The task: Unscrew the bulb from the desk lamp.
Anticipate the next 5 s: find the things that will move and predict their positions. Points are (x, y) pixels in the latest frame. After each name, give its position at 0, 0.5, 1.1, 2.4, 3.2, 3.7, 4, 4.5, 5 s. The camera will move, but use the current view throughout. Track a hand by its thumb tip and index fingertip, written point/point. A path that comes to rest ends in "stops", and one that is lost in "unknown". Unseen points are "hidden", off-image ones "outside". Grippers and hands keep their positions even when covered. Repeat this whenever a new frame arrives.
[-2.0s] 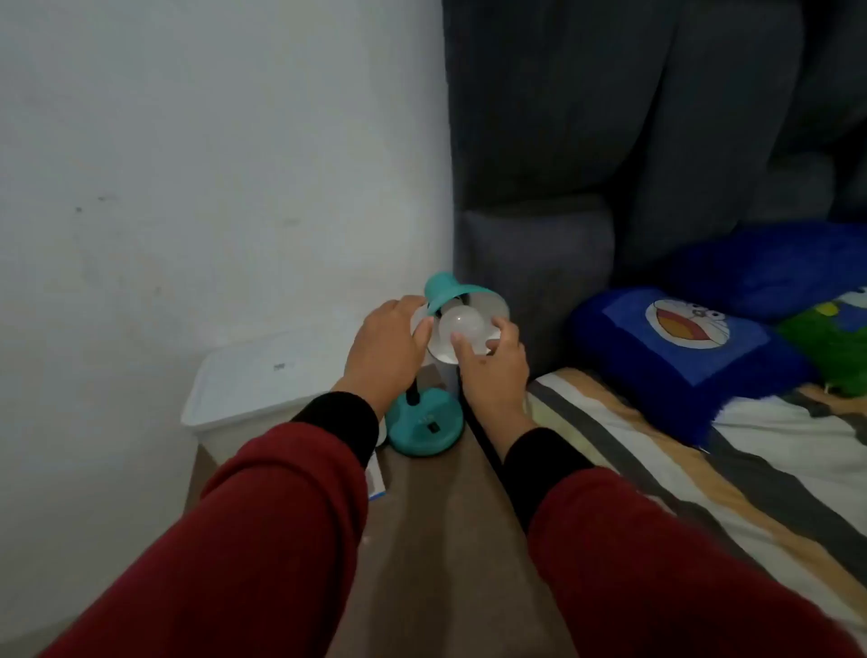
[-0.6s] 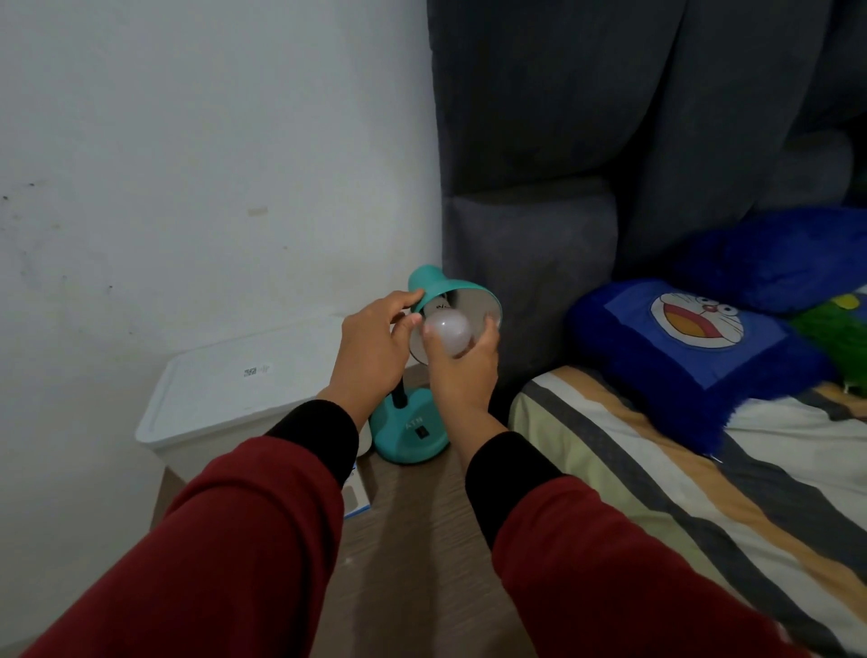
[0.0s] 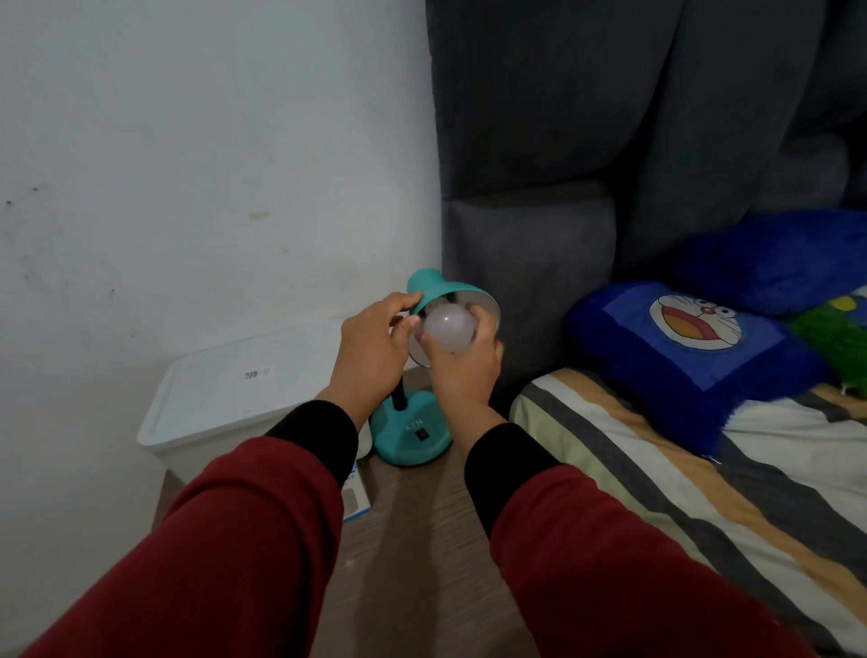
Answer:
small white light bulb: (448, 326) (448, 327) (458, 323) (461, 328) (474, 329) (484, 337) (485, 360) (398, 531) (336, 549)
blue and white bulb box: (354, 494) (354, 494) (354, 494) (354, 494) (354, 494) (354, 494) (354, 494) (354, 494) (342, 472)
left hand: (411, 314)/(418, 290) (410, 312)/(418, 290) (411, 312)/(419, 291) (413, 312)/(420, 290) (414, 313)/(421, 291) (413, 321)/(418, 287) (397, 363)/(385, 330) (331, 457)/(324, 443) (320, 479)/(315, 450)
right hand: (410, 331)/(463, 304) (426, 318)/(458, 319) (428, 316)/(469, 305) (425, 331)/(465, 311) (438, 349)/(469, 306) (440, 327)/(483, 297) (443, 334)/(477, 308) (417, 435)/(440, 405) (393, 492)/(413, 467)

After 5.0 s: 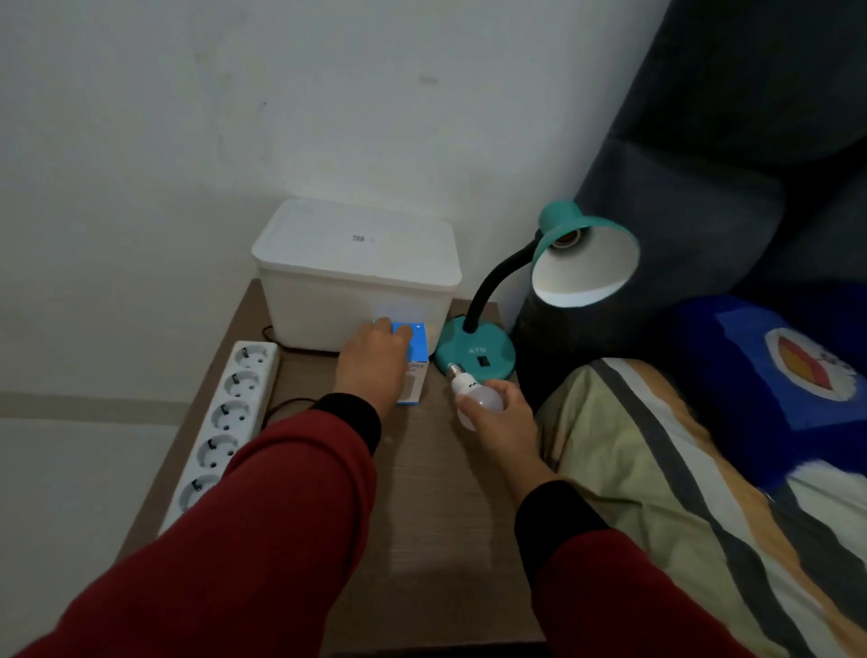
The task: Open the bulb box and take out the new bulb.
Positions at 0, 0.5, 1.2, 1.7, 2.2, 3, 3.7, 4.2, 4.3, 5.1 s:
small white light bulb: (475, 397) (453, 398) hidden hidden (468, 388) stops
large white light bulb: hidden hidden hidden hidden (398, 347) (394, 337) (428, 342) (491, 343) (495, 345) (472, 343)
blue and white bulb box: (409, 361) (405, 360) (402, 360) (402, 357) (404, 355) (392, 356) (398, 360) (406, 362) (407, 361) (399, 359)
left hand: (396, 356)/(398, 330) (404, 366)/(396, 346) (405, 363)/(383, 326) (406, 358)/(380, 321) (410, 362)/(375, 281) (406, 364)/(370, 272) (409, 368)/(368, 272) (411, 362)/(400, 310) (409, 356)/(403, 319) (389, 360)/(389, 341)
right hand: (459, 394)/(483, 382) (433, 392)/(458, 383) (418, 364)/(437, 332) (423, 357)/(443, 326) (430, 330)/(429, 311) (378, 348)/(413, 318) (419, 345)/(430, 299) (480, 333)/(492, 309) (480, 337)/(499, 313) (457, 335)/(474, 314)

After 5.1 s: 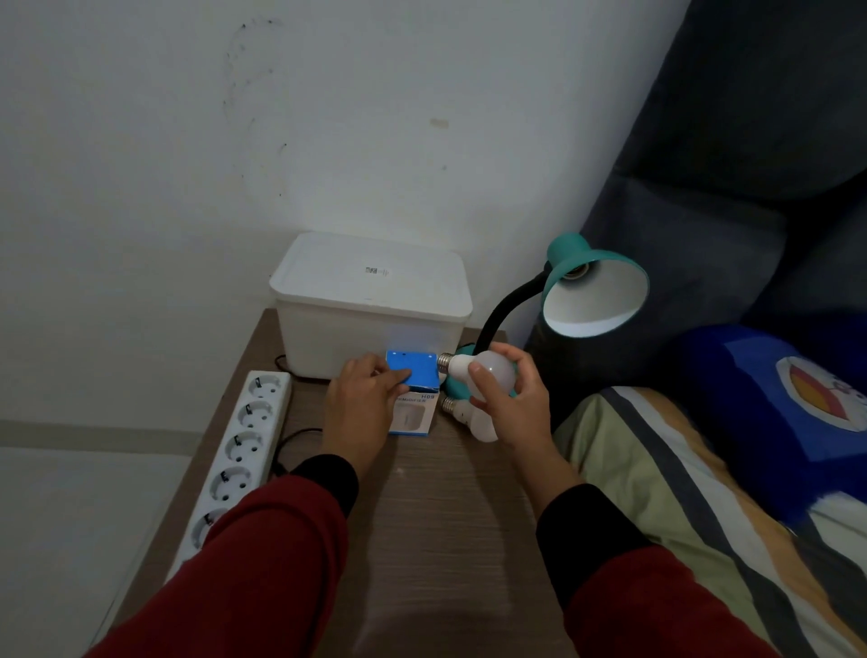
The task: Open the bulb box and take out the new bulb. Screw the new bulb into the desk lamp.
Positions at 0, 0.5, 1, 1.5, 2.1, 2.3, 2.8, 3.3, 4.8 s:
large white light bulb: (485, 373) (515, 359) (612, 320) (594, 293) (596, 295) (598, 297) (596, 295) (588, 298) (586, 300)
blue and white bulb box: (412, 389) (415, 389) (416, 400) (416, 412) stops
left hand: (401, 390)/(401, 371) (416, 352)/(413, 333) (586, 269)/(593, 237) (572, 260)/(587, 246) stops
right hand: (470, 366)/(486, 345) (489, 362)/(523, 336) (589, 304)/(619, 294) (576, 282)/(609, 274) (577, 281)/(594, 303) (574, 290)/(621, 299) (580, 285)/(600, 309) (564, 294)/(609, 294) (596, 283)/(610, 301)

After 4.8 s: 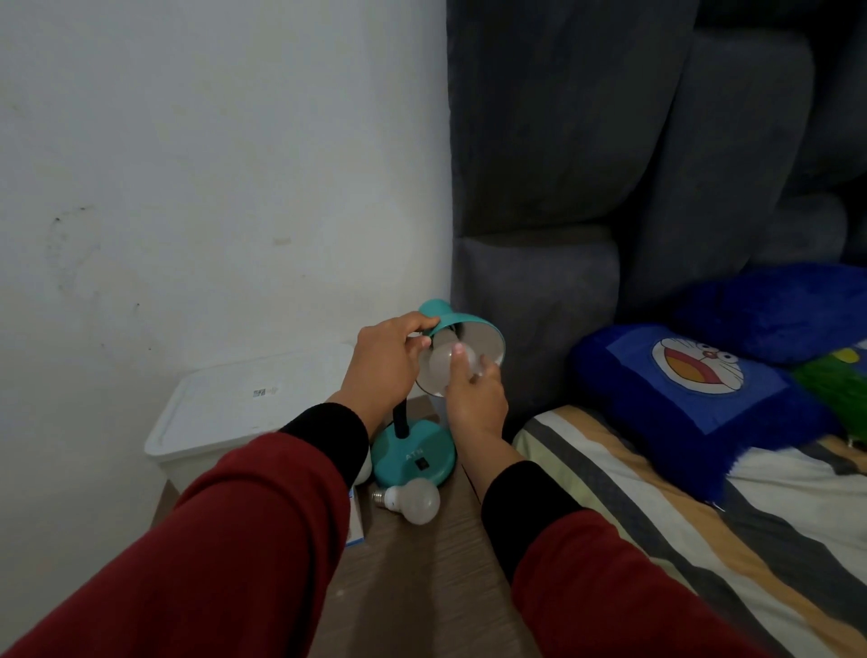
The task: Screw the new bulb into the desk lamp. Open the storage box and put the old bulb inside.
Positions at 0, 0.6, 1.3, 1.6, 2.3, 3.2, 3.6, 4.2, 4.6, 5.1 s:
white storage box lid: (261, 393) (261, 393) (261, 393) (261, 393) (261, 393) (261, 393) (260, 394) (255, 379) (246, 401) (294, 609)
left hand: (418, 335)/(431, 316) (420, 333)/(432, 315) (420, 334)/(433, 316) (420, 335)/(434, 317) (386, 386)/(373, 359) (179, 426)/(157, 401) (234, 452)/(182, 391) (225, 427)/(177, 384) (207, 465)/(152, 416) outside/(171, 640)
right hand: (453, 345)/(481, 351) (445, 348)/(475, 346) (438, 350)/(470, 340) (430, 355)/(473, 331) (440, 407)/(470, 390) (302, 413)/(320, 357) (292, 434)/(329, 362) (285, 406)/(333, 355) (281, 445)/(342, 376) outside/(414, 561)

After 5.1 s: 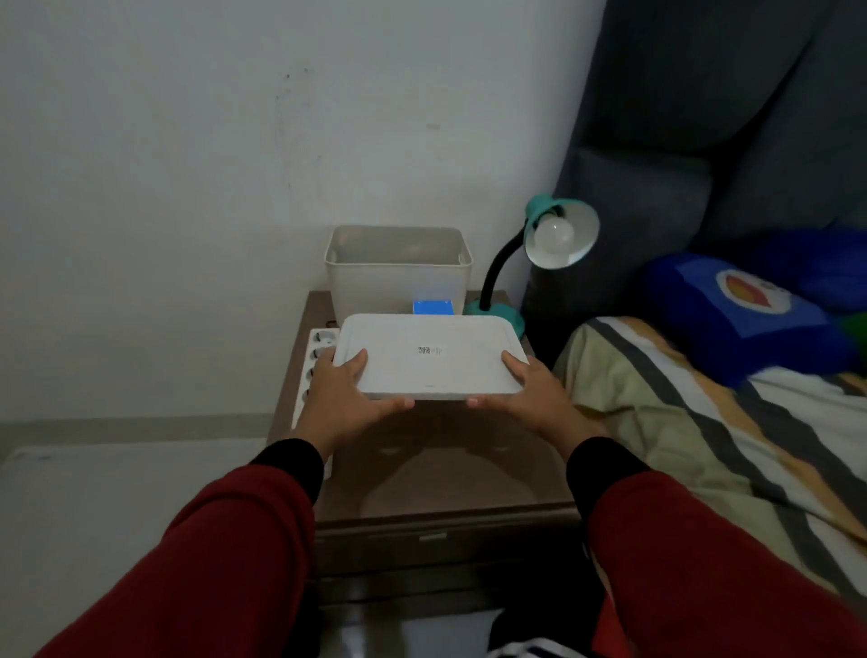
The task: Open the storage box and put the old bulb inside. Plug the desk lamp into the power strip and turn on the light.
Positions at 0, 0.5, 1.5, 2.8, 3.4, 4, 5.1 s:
small white light bulb: (490, 345) (490, 345) (485, 341) (462, 218) (415, 257) (416, 250) (421, 251)
white storage box lid: (429, 354) (434, 422) (437, 434) stops
left hand: (413, 399)/(360, 347) (423, 482)/(371, 424) (393, 337)/(372, 334) (370, 223)/(360, 220) (366, 258)/(358, 256) (366, 238)/(360, 234) (401, 407)/(362, 366)
right hand: (466, 400)/(506, 350) (480, 483)/(509, 426) (485, 348)/(491, 319) (456, 227)/(460, 207) (412, 265)/(412, 251) (421, 250)/(432, 240) (473, 411)/(493, 360)

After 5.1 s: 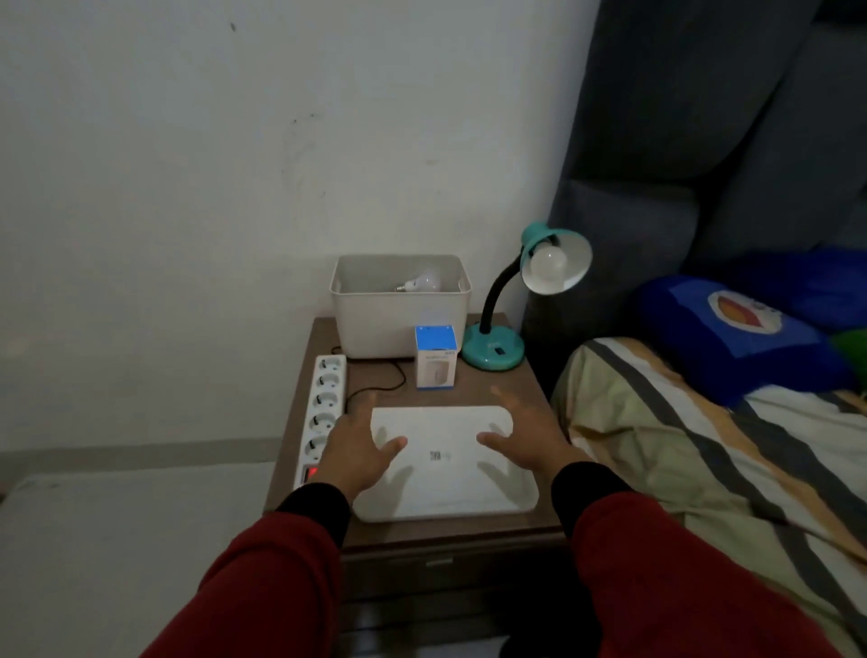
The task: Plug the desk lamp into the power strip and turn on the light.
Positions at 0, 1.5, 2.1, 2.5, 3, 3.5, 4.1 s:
white storage box lid: (440, 459) (415, 310) (404, 277) (404, 278) (399, 275) stops
left hand: (405, 434)/(367, 394) (382, 337)/(348, 315) (374, 274)/(350, 261) (368, 271)/(347, 264) (365, 270)/(347, 274) (366, 271)/(348, 276) (346, 281)/(334, 283)
right hand: (476, 436)/(494, 385) (454, 332)/(478, 309) (429, 276)/(454, 275) (435, 276)/(455, 285) (431, 274)/(453, 280) (433, 276)/(451, 274) (444, 281)/(455, 280)

